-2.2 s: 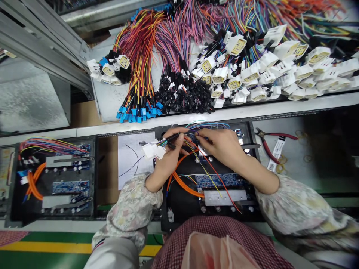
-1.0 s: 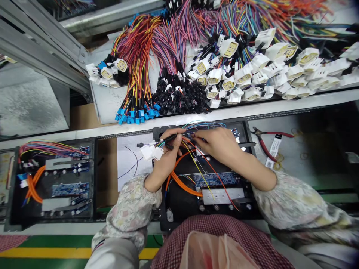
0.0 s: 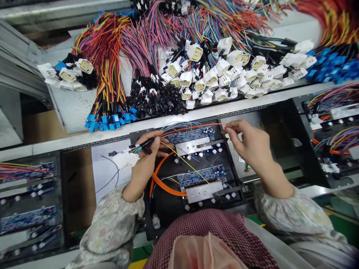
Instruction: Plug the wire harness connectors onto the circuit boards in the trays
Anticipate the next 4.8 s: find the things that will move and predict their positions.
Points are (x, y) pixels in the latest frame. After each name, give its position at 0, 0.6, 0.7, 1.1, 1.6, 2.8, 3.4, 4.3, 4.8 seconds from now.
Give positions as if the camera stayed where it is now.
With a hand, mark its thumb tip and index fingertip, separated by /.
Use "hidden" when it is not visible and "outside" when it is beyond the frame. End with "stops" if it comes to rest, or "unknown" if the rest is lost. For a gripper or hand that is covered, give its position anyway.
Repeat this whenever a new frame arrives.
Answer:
wire harness with white connectors: (143, 145) (143, 146) (144, 146) (144, 145) (144, 146) (154, 144) (155, 139) (155, 129) (155, 129)
pink wire harness with black connectors: hidden hidden hidden hidden hidden hidden hidden (157, 52) (193, 151)
left hand: (162, 136)/(163, 134) (162, 138)/(162, 135) (163, 137)/(163, 134) (161, 137)/(162, 133) (158, 137)/(161, 134) (142, 147)/(167, 133) (161, 149)/(164, 131) (101, 163)/(131, 127) (146, 153)/(174, 149)
right hand: (227, 130)/(226, 129) (222, 133)/(219, 132) (222, 133)/(219, 132) (204, 142)/(203, 139) (183, 139)/(180, 138) (208, 127)/(208, 126) (205, 128)/(205, 128) (185, 30)/(159, 38) (207, 161)/(209, 173)

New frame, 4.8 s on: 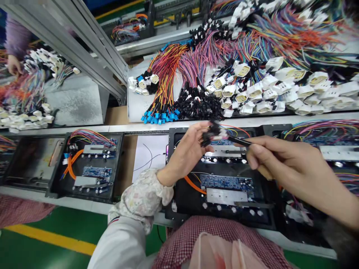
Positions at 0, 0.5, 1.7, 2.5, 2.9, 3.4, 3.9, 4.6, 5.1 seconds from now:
pink wire harness with black connectors: (233, 139) (202, 146) (189, 137) stops
left hand: (201, 129)/(217, 136) (210, 146)/(211, 144) (195, 134)/(199, 133) (195, 134)/(199, 133) (196, 134)/(200, 133) (195, 133)/(199, 135) (196, 135)/(200, 134) stops
right hand: (244, 149)/(243, 165) (223, 154)/(223, 162) (215, 138)/(212, 139) (215, 140)/(210, 140) (215, 140)/(210, 140) (215, 141)/(210, 141) (215, 140)/(210, 141) (245, 136)/(244, 136) (240, 139)/(237, 139)

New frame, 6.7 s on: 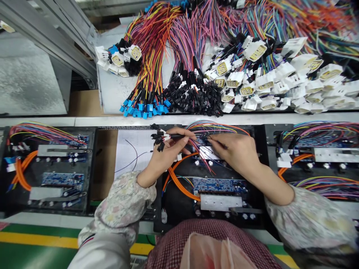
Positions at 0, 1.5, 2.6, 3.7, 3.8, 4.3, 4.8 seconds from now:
left hand: (191, 138)/(194, 139) (189, 134)/(191, 135) (189, 133)/(194, 132) stops
right hand: (210, 140)/(206, 141) (227, 148)/(231, 151) (219, 144)/(218, 144) (209, 140)/(208, 140) (208, 140)/(208, 141) (243, 145)/(243, 147) (237, 141)/(234, 141)

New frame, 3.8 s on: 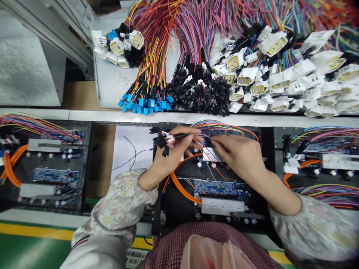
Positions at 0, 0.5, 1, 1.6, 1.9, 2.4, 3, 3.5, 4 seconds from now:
pink wire harness with black connectors: (184, 136) (182, 136) (181, 136) (182, 135) (181, 137) (180, 139) (180, 138) (195, 136) (194, 134)
left hand: (196, 136)/(199, 135) (197, 133)/(200, 133) (199, 134)/(201, 134) (196, 133)/(200, 128) (196, 133)/(199, 132) (196, 131)/(200, 131) (196, 133)/(200, 131) (186, 142)/(201, 132) (191, 139)/(190, 141)
right hand: (213, 142)/(212, 142) (252, 149)/(251, 151) (243, 144)/(240, 143) (239, 148)/(240, 142) (235, 147)/(231, 147) (225, 145)/(223, 145) (228, 150)/(229, 148) (225, 145)/(220, 144) (225, 146)/(220, 145)

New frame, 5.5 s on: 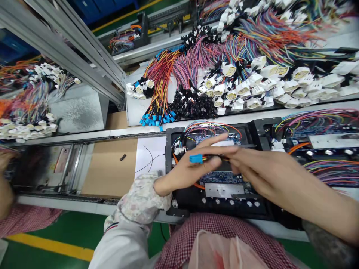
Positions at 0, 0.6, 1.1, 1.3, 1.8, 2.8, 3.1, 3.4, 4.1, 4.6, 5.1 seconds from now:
wire harness with blue connector: (212, 157) (193, 142) (182, 135) (182, 137) (181, 137) (182, 135) stops
left hand: (222, 161)/(230, 156) (198, 141)/(197, 142) (187, 133)/(186, 133) (188, 135)/(190, 130) (188, 136)/(188, 130) stops
right hand: (239, 161)/(230, 167) (226, 152)/(226, 157) (259, 132)/(265, 136) (251, 137)/(250, 137) (243, 137)/(242, 138) (256, 133)/(254, 133) (250, 134)/(251, 135) (251, 135)/(251, 134) (261, 132)/(256, 133) (247, 135)/(244, 138) (247, 135)/(244, 136)

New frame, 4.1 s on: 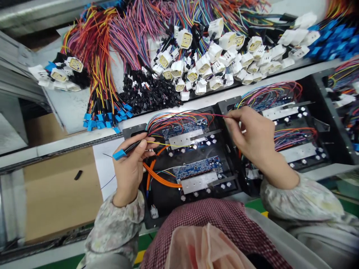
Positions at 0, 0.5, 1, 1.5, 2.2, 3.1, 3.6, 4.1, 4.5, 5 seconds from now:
wire harness with blue connector: (140, 142) (143, 142) (141, 142) (133, 149) (134, 149) (148, 149) hidden hidden hidden hidden
black tray with two circuit boards: (186, 160) (186, 160) (186, 160) (186, 160) (186, 160) (186, 160) (183, 233) hidden hidden hidden
black tray with two circuit boards: (280, 133) (280, 133) (280, 133) (280, 133) (280, 133) (280, 133) (280, 133) (185, 187) (73, 253) (73, 253)
black tray with two circuit boards: (345, 106) (345, 106) (345, 106) hidden hidden outside outside (300, 165) (197, 215) (156, 199)
left hand: (148, 141)/(145, 135) (149, 141)/(146, 134) (149, 140)/(145, 134) (146, 143)/(148, 140) (146, 143)/(147, 140) (154, 156)/(158, 149) (142, 227)/(150, 215) (212, 258)/(213, 246) (176, 224)/(161, 213) (188, 221)/(172, 220)
right hand: (226, 120)/(221, 121) (213, 124)/(211, 127) (213, 126)/(210, 126) (168, 135)/(168, 137) (168, 135)/(167, 136) outside outside unknown

